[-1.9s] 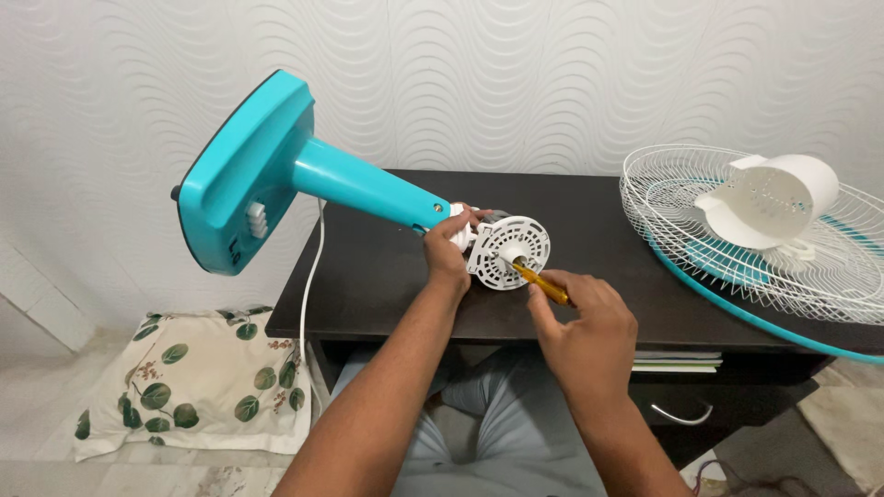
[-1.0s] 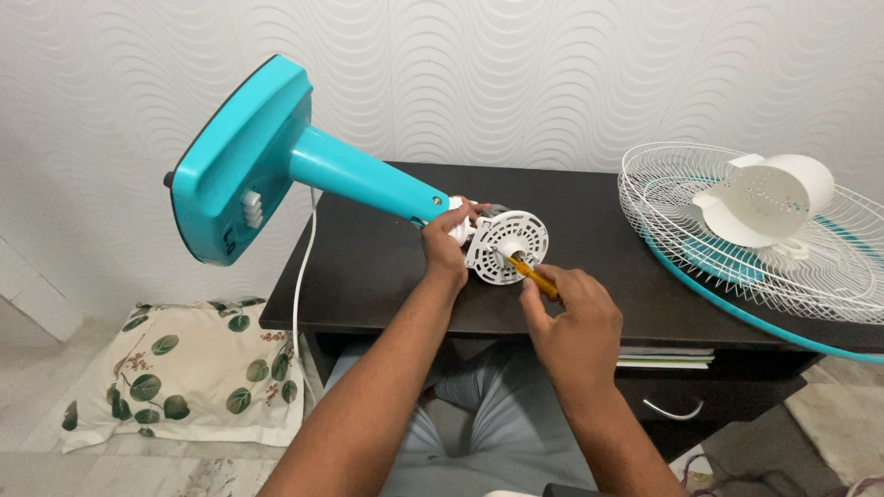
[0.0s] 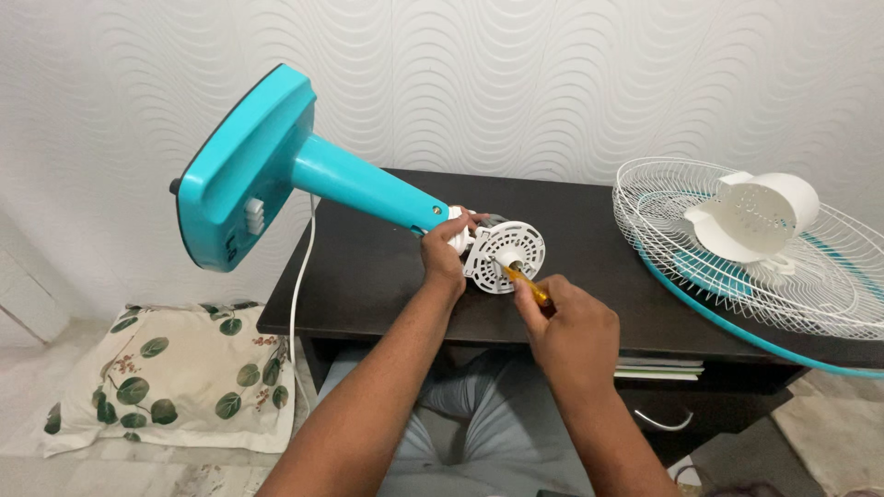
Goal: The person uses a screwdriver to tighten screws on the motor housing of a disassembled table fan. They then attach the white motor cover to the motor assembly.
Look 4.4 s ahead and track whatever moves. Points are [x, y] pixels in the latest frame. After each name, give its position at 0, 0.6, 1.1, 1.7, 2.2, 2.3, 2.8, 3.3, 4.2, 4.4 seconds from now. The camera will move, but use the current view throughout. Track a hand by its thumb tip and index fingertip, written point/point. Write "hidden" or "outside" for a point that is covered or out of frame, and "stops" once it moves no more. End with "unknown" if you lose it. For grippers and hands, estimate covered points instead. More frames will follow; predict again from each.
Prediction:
right hand: [519, 289]/[540, 304] [534, 279]/[551, 307] [520, 271]/[528, 271] [523, 293]/[533, 276] [528, 290]/[536, 280] [531, 295]/[536, 285] [529, 288]/[546, 275] [522, 280]/[539, 277] [537, 282]/[550, 286] [531, 279]/[542, 282]

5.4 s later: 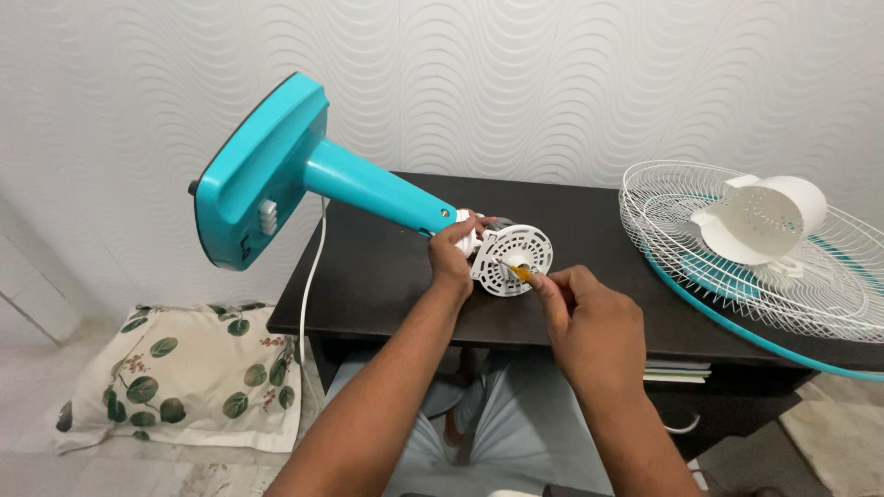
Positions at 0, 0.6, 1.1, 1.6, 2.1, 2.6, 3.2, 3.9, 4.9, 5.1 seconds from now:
right hand: [534, 279]/[551, 288] [537, 287]/[546, 279] [542, 289]/[555, 274] [542, 278]/[556, 278] [536, 278]/[552, 277] [534, 275]/[551, 285] [525, 284]/[532, 275] [518, 282]/[526, 288] [518, 272]/[532, 275] [521, 285]/[545, 264]

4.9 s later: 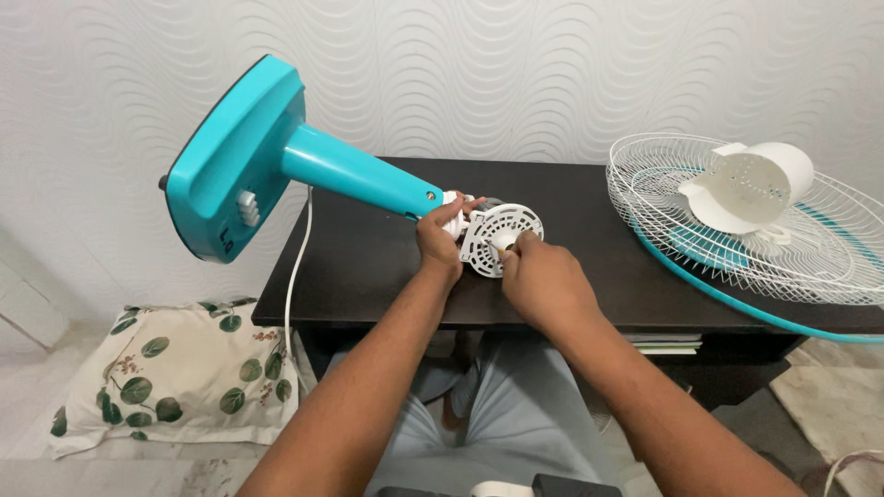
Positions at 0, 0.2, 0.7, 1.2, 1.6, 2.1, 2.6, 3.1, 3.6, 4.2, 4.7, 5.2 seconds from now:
teal table fan body with motor: [341, 167] [344, 168] [342, 166] [338, 167] [340, 168] [340, 170] [338, 173] [342, 176] [350, 168] [409, 154] [418, 165] [428, 175]
yellow-handled screwdriver: [503, 253] [510, 258] [503, 252] [506, 255] [503, 254] [503, 250] [500, 254] [502, 262] [512, 270] [585, 238] [566, 232] [568, 234]
left hand: [456, 196]/[463, 197] [455, 199]/[463, 195] [455, 200]/[463, 196] [454, 198]/[462, 195] [456, 194]/[462, 197] [455, 200]/[462, 197] [454, 199]/[461, 196] [456, 202]/[462, 197] [461, 201]/[467, 199] [479, 215]/[497, 216] [478, 218]/[498, 222] [482, 219]/[499, 225]
right hand: [503, 253]/[519, 256] [507, 266]/[531, 244] [515, 272]/[521, 265] [506, 266]/[522, 264] [517, 276]/[518, 261] [502, 254]/[515, 262] [513, 278]/[515, 264] [502, 275]/[509, 267] [515, 282]/[514, 265] [525, 283]/[558, 233] [517, 284]/[548, 237] [512, 284]/[546, 240]

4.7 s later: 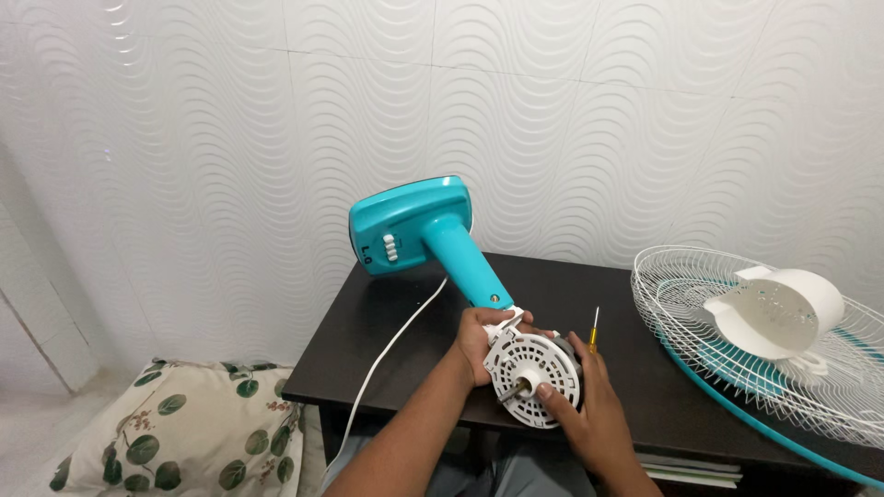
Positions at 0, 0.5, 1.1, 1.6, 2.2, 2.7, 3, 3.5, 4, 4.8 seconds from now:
teal table fan body with motor: [459, 258] [466, 268] [470, 264] [472, 262] [466, 263] [464, 269] [468, 265] [453, 258] [434, 269] [423, 270]
yellow-handled screwdriver: [593, 338] [594, 340] [599, 337] [596, 340] [572, 331] [563, 337] [587, 341] [616, 329] [627, 342] [633, 360]
left hand: [508, 312]/[526, 319] [512, 314]/[527, 321] [463, 325]/[435, 306] [486, 386]/[450, 343] outside/[687, 449] outside [456, 366]/[468, 281] [555, 330]/[524, 302] [561, 318]/[503, 314] [556, 311]/[497, 309]
right hand: [542, 383]/[574, 339] [538, 383]/[571, 342] [533, 393]/[578, 338] [526, 400]/[574, 340] [488, 387]/[550, 331] [487, 409]/[549, 332] [515, 395]/[576, 331] [567, 365]/[600, 322] [573, 362]/[612, 324] [609, 334]/[615, 357]

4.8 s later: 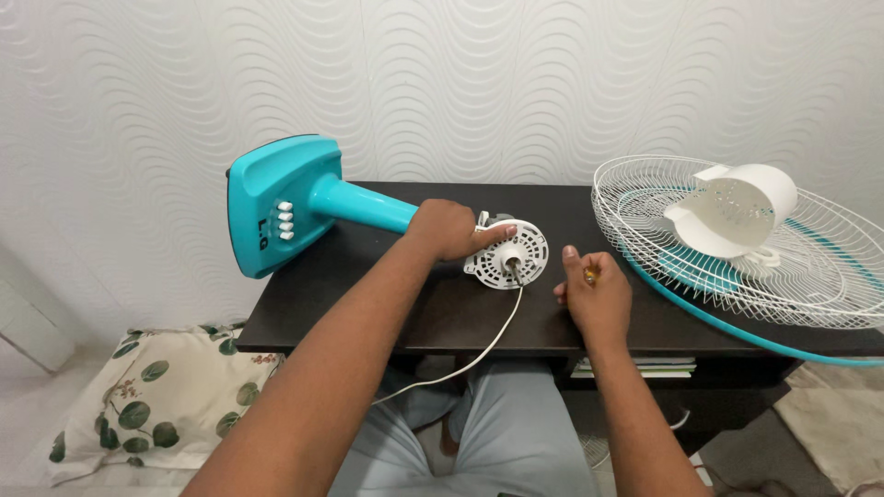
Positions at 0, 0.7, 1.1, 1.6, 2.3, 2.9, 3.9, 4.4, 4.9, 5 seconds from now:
yellow-handled screwdriver: [591, 275] [556, 265] [559, 276] [557, 279] [557, 280] [556, 282] [534, 298] [524, 288] [526, 287] [515, 294]
right hand: [566, 251]/[575, 274] [572, 269]/[562, 258] [567, 278]/[560, 272] [564, 280]/[557, 275] [559, 283]/[555, 278] [554, 286]/[558, 274] [531, 298]/[535, 293] [525, 295]/[526, 285] [526, 291]/[527, 284] [514, 300]/[515, 287]

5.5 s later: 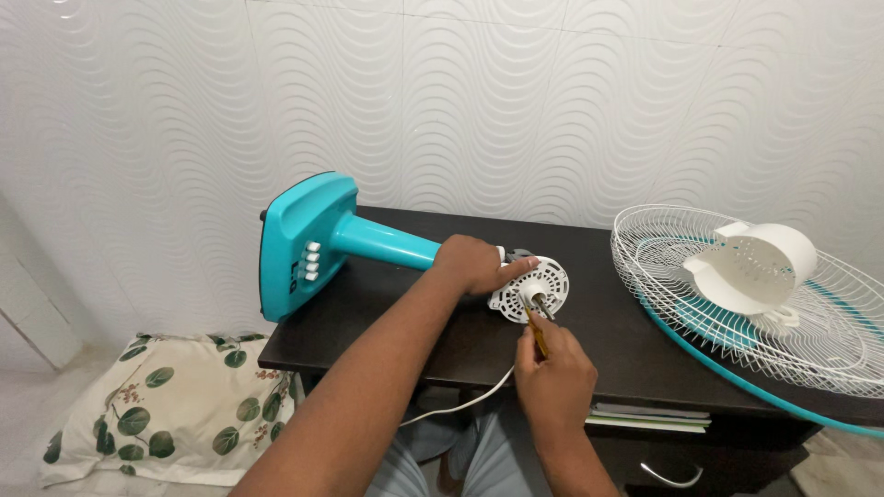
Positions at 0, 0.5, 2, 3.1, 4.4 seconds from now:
yellow-handled screwdriver: [535, 327] [535, 320] [533, 315] [562, 307] [556, 295]
right hand: [529, 331]/[535, 313] [534, 320]/[538, 307] [526, 322]/[534, 316] [557, 307]/[561, 296] [562, 301]/[561, 300]

